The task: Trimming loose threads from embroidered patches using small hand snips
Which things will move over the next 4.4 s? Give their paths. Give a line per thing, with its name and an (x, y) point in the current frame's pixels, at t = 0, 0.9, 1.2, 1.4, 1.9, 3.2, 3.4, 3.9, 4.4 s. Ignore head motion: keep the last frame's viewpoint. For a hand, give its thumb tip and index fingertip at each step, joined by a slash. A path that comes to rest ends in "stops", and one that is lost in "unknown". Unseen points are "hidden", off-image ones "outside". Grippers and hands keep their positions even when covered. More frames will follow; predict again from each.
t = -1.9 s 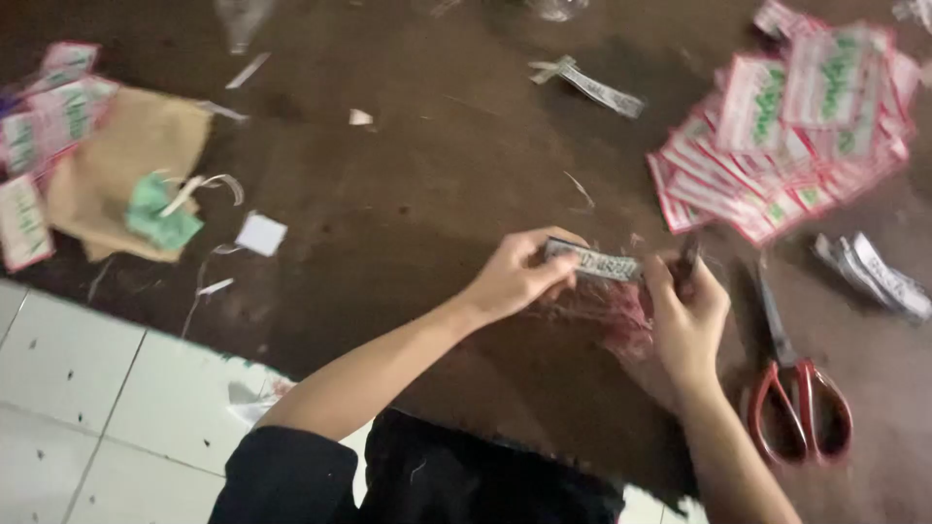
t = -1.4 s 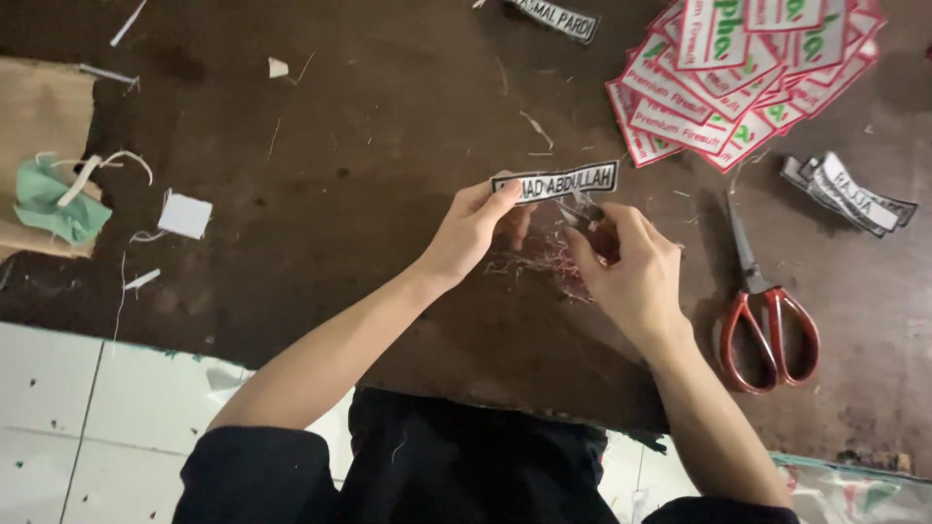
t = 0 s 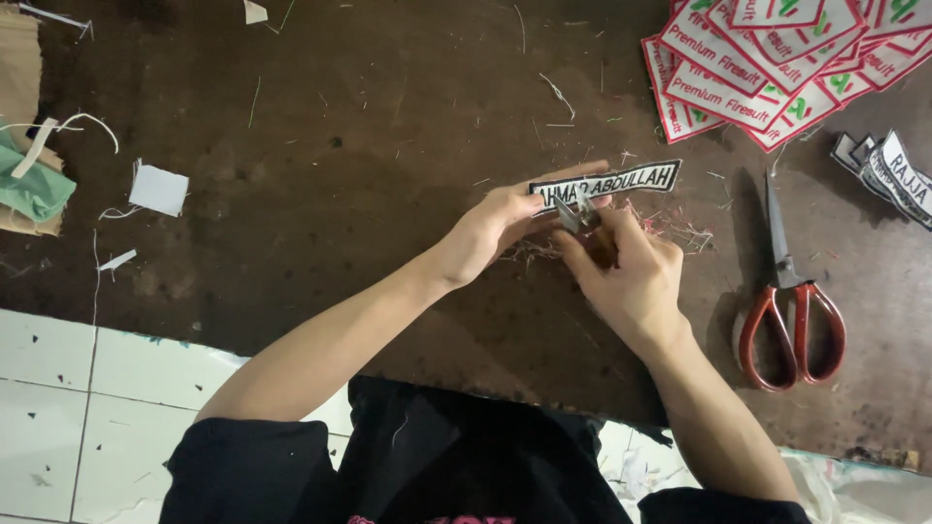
small metal thread snips: (585, 223) (695, 194) (698, 217) outside (848, 61) (691, 142) (656, 160) (597, 189) (630, 180)
AHMAD ABDULLAH name patch: (604, 185) (576, 191) (584, 205) (828, 168) (909, 192) stops
RYASMAL PARDI name patch: outside outside outside outside outside (549, 127) (573, 171) (532, 217) (541, 210)
left hand: (559, 196)/(607, 167) (561, 208)/(592, 181) (573, 196)/(577, 191) (552, 178)/(556, 188) (492, 113)/(494, 140) (520, 133)/(522, 121) (540, 184)/(543, 169) (541, 185)/(552, 167) (553, 202)/(560, 197)
right hand: (564, 238)/(595, 220) (643, 194)/(634, 199) (656, 209)/(657, 215) outside/(926, 225) (818, 52)/(827, 65) (636, 152)/(623, 146) (604, 164)/(599, 162) (573, 199)/(594, 172) (592, 178)/(584, 181)

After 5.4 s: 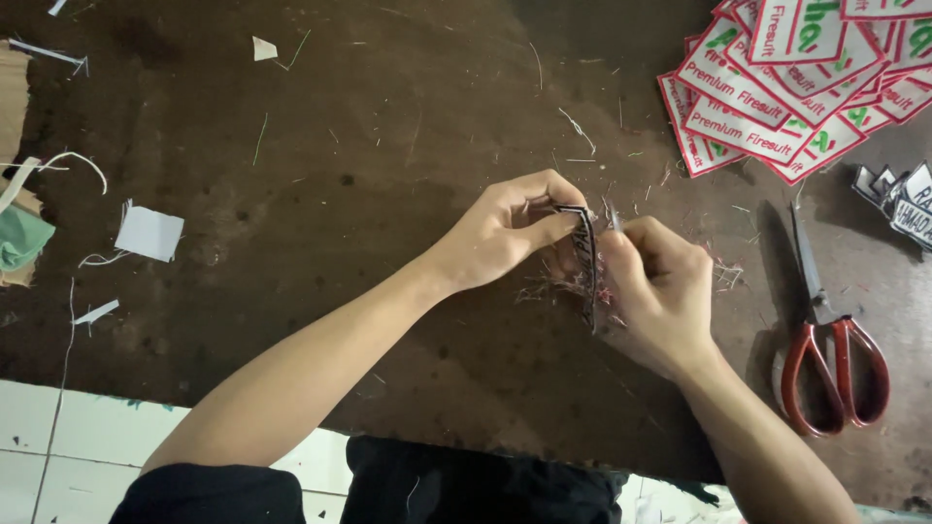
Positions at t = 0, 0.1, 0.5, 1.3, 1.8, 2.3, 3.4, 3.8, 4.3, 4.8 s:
small metal thread snips: (615, 227) (618, 220) (665, 221) (597, 231) (629, 235) (658, 212) (626, 226) (623, 223) (652, 215) (614, 243)
RYASMAL PARDI name patch: (585, 262) (586, 262) (589, 280) (584, 258) (569, 199) (565, 219) (549, 194) (547, 197) (555, 187) (588, 287)
left hand: (576, 220)/(591, 214) (573, 220)/(589, 214) (585, 239)/(587, 225) (574, 214)/(582, 201) (542, 169)/(537, 168) (581, 228)/(592, 217) (574, 218)/(557, 254) (573, 219)/(560, 248) (570, 187)/(575, 229) (587, 273)/(584, 288)
right hand: (612, 231)/(604, 252) (610, 234)/(602, 236) (623, 218)/(607, 221) (594, 241)/(592, 273) (597, 246)/(595, 235) (612, 225)/(605, 223) (611, 230)/(621, 228) (613, 226)/(621, 227) (618, 224)/(606, 228) (595, 247)/(601, 248)

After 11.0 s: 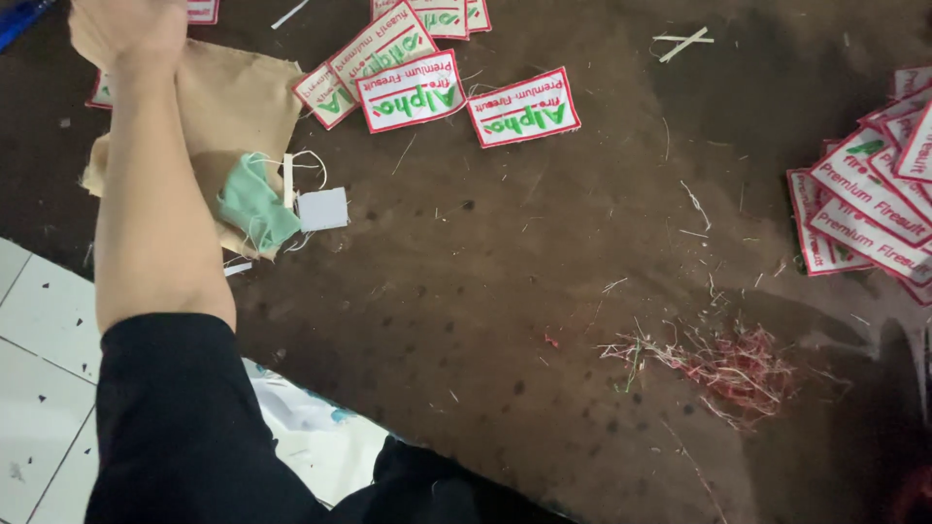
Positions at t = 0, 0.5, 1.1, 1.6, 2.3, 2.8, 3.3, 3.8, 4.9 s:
small metal thread snips: hidden hidden outside outside outside (804, 387) (790, 397) (795, 399) (731, 363)
red-bordered Alpha patch: (524, 108) (524, 108) (524, 108) (539, 131) (655, 324) (668, 373) (661, 375) (653, 355) (680, 341)
red-bordered Alpha patch: hidden hidden (485, 86) (504, 111) stops
red-bordered Alpha patch: hidden hidden (350, 107) (392, 117) stops

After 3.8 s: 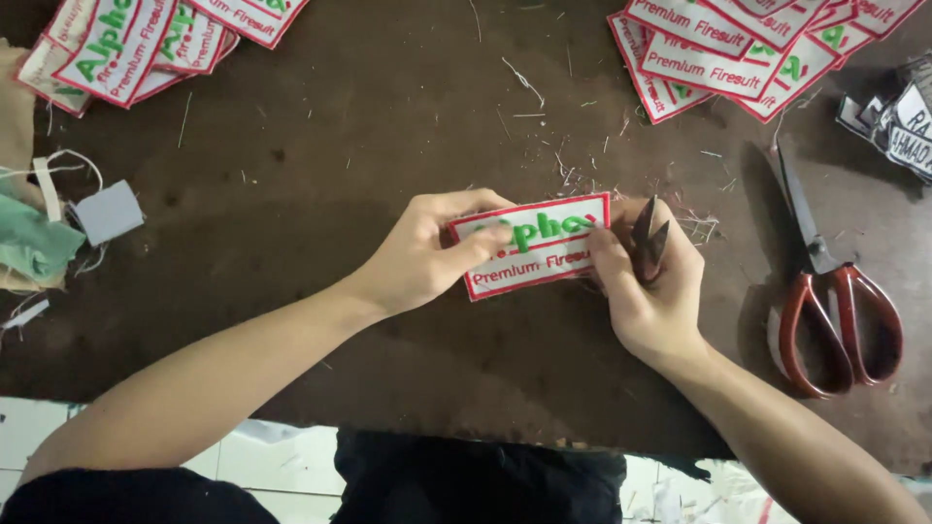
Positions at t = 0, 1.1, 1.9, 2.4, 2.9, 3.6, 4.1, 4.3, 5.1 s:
small metal thread snips: (650, 240) (587, 226) (590, 231) (565, 255) (562, 257) (560, 251) (551, 251) (562, 245) (611, 221)
red-bordered Alpha patch: (532, 246) (543, 222) (534, 261) (532, 284) (536, 293) (538, 295) (541, 299) (545, 269) (495, 133)
left hand: (512, 239)/(526, 238) (490, 211)/(525, 193) (491, 223)/(526, 224) (506, 234)/(528, 238) (511, 242)/(536, 242) (514, 246)/(537, 246) (519, 252)/(534, 260) (503, 228)/(527, 229) (431, 152)/(429, 155)
right hand: (605, 230)/(599, 222) (557, 236)/(594, 201) (573, 247)/(598, 210) (544, 270)/(571, 273) (546, 266)/(575, 283) (557, 259)/(577, 281) (547, 260)/(563, 282) (599, 216)/(597, 250) (575, 240)/(546, 235)

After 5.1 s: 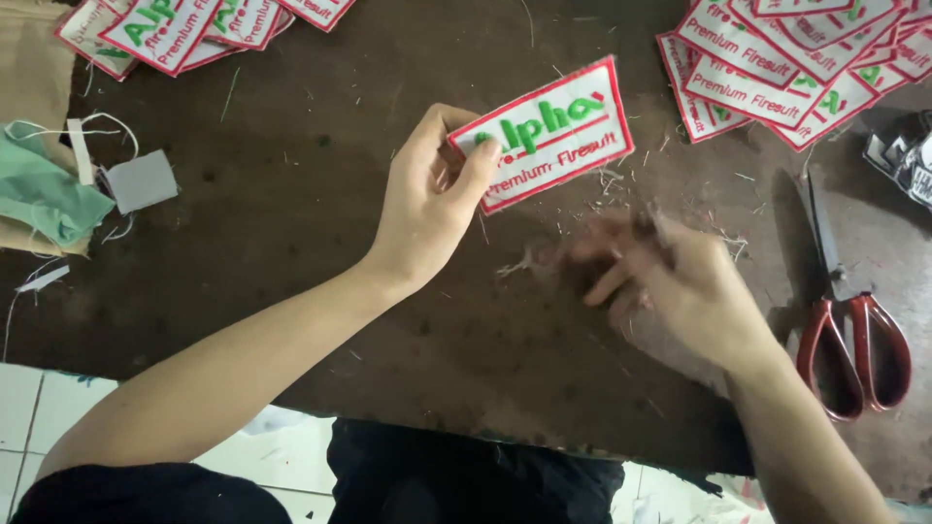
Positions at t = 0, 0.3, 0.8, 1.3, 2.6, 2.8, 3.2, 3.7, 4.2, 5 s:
small metal thread snips: (655, 233) (702, 220) (696, 216) (674, 271) (616, 254) (605, 256) (609, 256) (607, 257) (608, 261) (696, 266)
red-bordered Alpha patch: (542, 137) (583, 212) (579, 193) (582, 192) (602, 220) (599, 219) (591, 216) (601, 228) (593, 229) (593, 214)
left hand: (497, 148)/(489, 151) (544, 221)/(530, 217) (541, 218)/(528, 208) (532, 201)/(545, 196) (545, 233)/(556, 238) (545, 230)/(552, 236) (544, 227)/(550, 233) (552, 250)/(569, 240) (544, 234)/(556, 235) (530, 209)/(541, 209)
right hand: (619, 248)/(586, 241) (639, 220)/(641, 232) (650, 217)/(649, 222) (612, 271)/(661, 221) (604, 269)/(629, 262) (587, 270)/(615, 255) (585, 268)/(626, 264) (585, 267)/(624, 263) (586, 278)/(626, 263) (664, 254)/(693, 252)

